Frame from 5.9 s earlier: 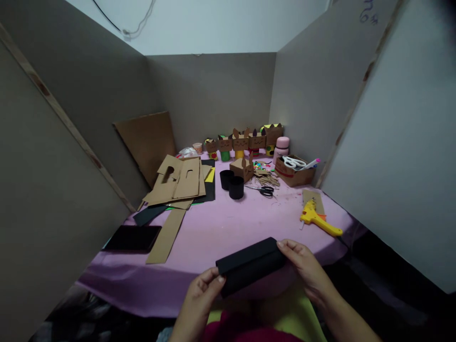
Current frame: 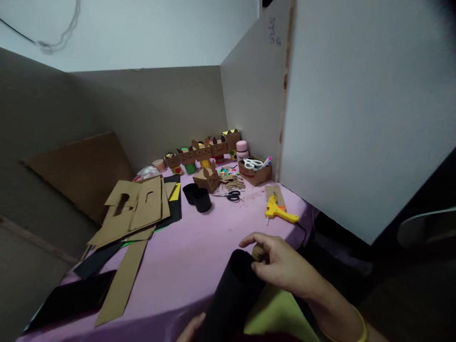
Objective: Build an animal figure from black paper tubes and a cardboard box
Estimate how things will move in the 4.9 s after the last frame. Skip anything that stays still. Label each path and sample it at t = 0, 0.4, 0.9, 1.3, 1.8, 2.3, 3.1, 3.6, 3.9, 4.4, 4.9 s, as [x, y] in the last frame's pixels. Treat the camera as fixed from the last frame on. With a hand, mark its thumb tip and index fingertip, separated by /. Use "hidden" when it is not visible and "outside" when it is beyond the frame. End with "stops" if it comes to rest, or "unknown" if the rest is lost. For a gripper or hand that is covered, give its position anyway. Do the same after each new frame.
long black paper tube: [232, 296] [235, 296] [240, 262] [238, 281] [242, 286] [236, 299] [236, 300] [238, 296] [243, 298] [238, 311] [225, 290]
right hand: [259, 269]/[238, 251] [250, 258]/[249, 264] [258, 245]/[258, 251] [259, 296]/[253, 279] [256, 283]/[252, 257] [247, 291]/[251, 279] [247, 287]/[247, 281] [253, 285]/[249, 267] [260, 281]/[258, 266] [259, 277]/[257, 266] [261, 254]/[255, 250]

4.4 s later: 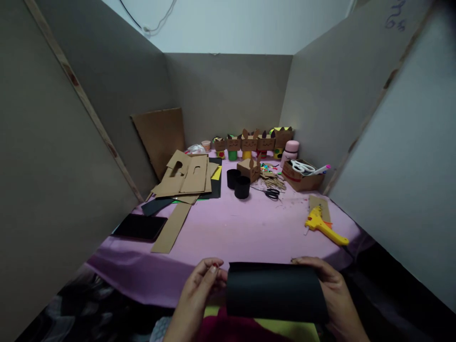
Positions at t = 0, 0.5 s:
long black paper tube: [276, 292] [262, 268]
left hand: [220, 263]/[222, 265] [234, 273]/[224, 258]
right hand: [301, 273]/[299, 263] [304, 254]/[295, 247]

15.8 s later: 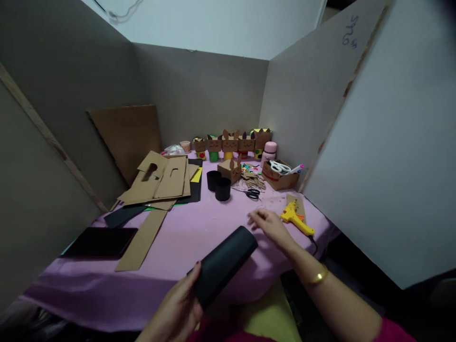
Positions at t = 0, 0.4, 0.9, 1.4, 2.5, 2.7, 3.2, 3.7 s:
long black paper tube: [224, 264] [213, 260] [209, 256] [208, 256] [210, 261] stops
black-handled scissors: [250, 193] [248, 191] [258, 199] [247, 243] [230, 286] [230, 303] [237, 288] [239, 277]
left hand: [210, 266]/[218, 261] [198, 261]/[202, 256] [192, 261]/[203, 254] [192, 260]/[204, 253] [189, 261]/[210, 252] stops
right hand: [247, 214]/[246, 220] [248, 191]/[249, 187] [254, 199]/[254, 197] [244, 253]/[237, 239] [238, 301]/[222, 286] [239, 317]/[221, 300] [238, 314]/[222, 298] [241, 295]/[230, 280]

